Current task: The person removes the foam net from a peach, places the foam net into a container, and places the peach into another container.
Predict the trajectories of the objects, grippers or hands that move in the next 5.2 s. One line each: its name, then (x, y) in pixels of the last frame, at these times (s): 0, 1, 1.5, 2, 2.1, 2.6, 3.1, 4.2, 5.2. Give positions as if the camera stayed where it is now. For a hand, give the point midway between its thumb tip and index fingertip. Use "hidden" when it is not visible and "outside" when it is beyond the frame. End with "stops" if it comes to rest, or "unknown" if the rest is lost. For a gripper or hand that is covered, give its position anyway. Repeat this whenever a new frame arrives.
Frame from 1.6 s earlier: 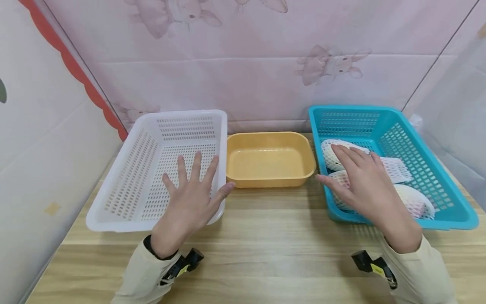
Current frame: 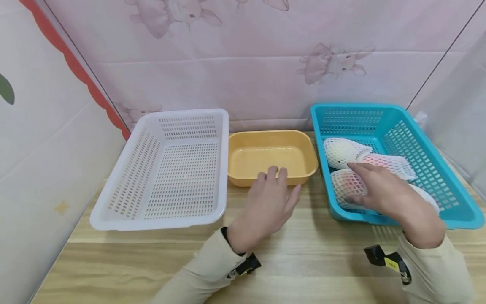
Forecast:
yellow-pink peach: (348, 187) (344, 188) (344, 188) (343, 187) (343, 186) (348, 181) (350, 179) (338, 178) (277, 212)
white foam net: (348, 187) (344, 188) (344, 188) (343, 187) (343, 186) (348, 181) (350, 179) (338, 178) (277, 212)
left hand: (287, 179) (325, 185) (326, 186) (327, 187) (328, 187) (313, 183) (292, 182) (268, 190) (254, 205)
right hand: (341, 182) (332, 183) (335, 183) (334, 182) (333, 182) (338, 179) (340, 176) (330, 177) (271, 212)

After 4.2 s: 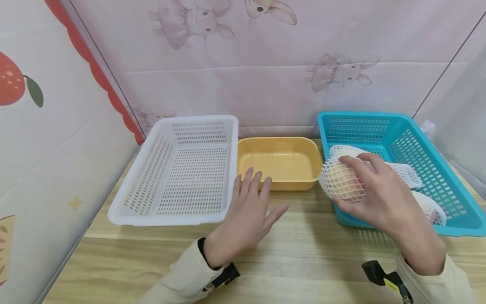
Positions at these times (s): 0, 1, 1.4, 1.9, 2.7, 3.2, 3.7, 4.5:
yellow-pink peach: (342, 180) (285, 212) (286, 213) (282, 216) (278, 218) (279, 211) (288, 184) (286, 180)
white foam net: (342, 180) (285, 212) (286, 213) (282, 216) (278, 218) (279, 211) (294, 184) (292, 181)
left hand: (274, 192) (261, 206) (261, 210) (262, 211) (253, 213) (260, 209) (254, 188) (263, 180)
right hand: (335, 180) (278, 213) (279, 214) (280, 213) (272, 217) (272, 210) (286, 180) (296, 166)

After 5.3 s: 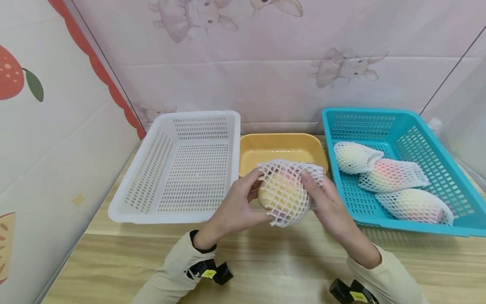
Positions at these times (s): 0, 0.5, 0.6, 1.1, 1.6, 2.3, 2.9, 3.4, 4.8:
yellow-pink peach: (282, 192) (275, 183) (274, 183) (270, 181) (261, 177) (255, 176) (253, 176) (252, 174) (246, 172)
white foam net: (289, 190) (285, 182) (285, 182) (290, 181) (294, 177) (298, 174) (299, 174) (300, 174) (303, 173)
left hand: (275, 195) (266, 187) (265, 187) (261, 181) (257, 174) (252, 170) (250, 169) (247, 169) (241, 166)
right hand: (294, 171) (299, 166) (300, 167) (305, 166) (312, 162) (317, 160) stops

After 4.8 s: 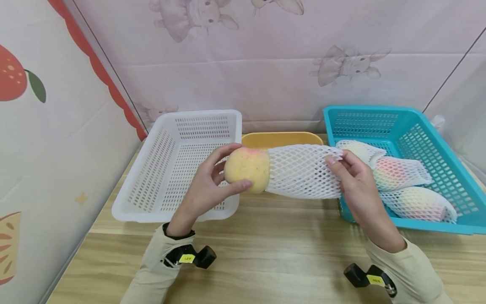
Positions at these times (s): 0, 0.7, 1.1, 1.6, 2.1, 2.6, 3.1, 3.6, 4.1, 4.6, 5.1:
yellow-pink peach: (248, 171) (244, 168) (240, 167) (235, 171) (230, 169) (230, 170) (228, 170) (216, 173) (204, 183) (192, 187) (190, 186)
white foam net: (305, 171) (304, 169) (297, 163) (289, 159) (288, 155) (289, 160) (292, 161) (295, 161) stops
left hand: (243, 164) (238, 162) (234, 161) (229, 165) (223, 165) (224, 165) (222, 165) (209, 169) (198, 178) (186, 181) (184, 181)
right hand: (322, 158) (323, 157) (313, 150) (307, 149) (301, 151) (298, 160) (295, 158) (286, 159) (259, 166) (235, 180) (234, 179)

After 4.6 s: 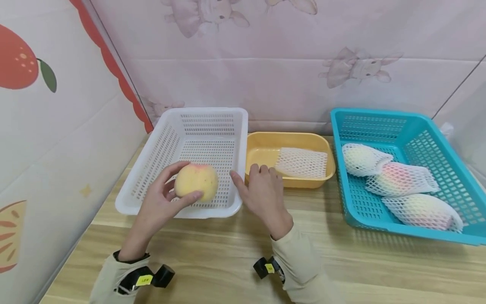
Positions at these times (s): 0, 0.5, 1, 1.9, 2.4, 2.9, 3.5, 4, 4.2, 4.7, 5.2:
yellow-pink peach: (197, 183) (194, 182) (193, 181) (186, 168) (186, 157) (190, 145) (201, 148) (213, 169) (214, 173) (215, 179) (214, 182)
left hand: (191, 178) (189, 177) (189, 176) (182, 162) (182, 152) (190, 139) (202, 143) (217, 166) (219, 170) (221, 178) (221, 181)

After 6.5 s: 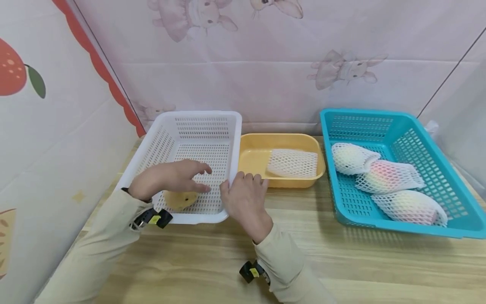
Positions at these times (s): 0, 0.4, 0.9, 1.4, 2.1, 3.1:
left hand: (208, 181) (213, 182) (213, 180) (233, 169) (274, 176) (322, 186)
right hand: (228, 184) (226, 182) (236, 173) (271, 167) (339, 171) (411, 193)

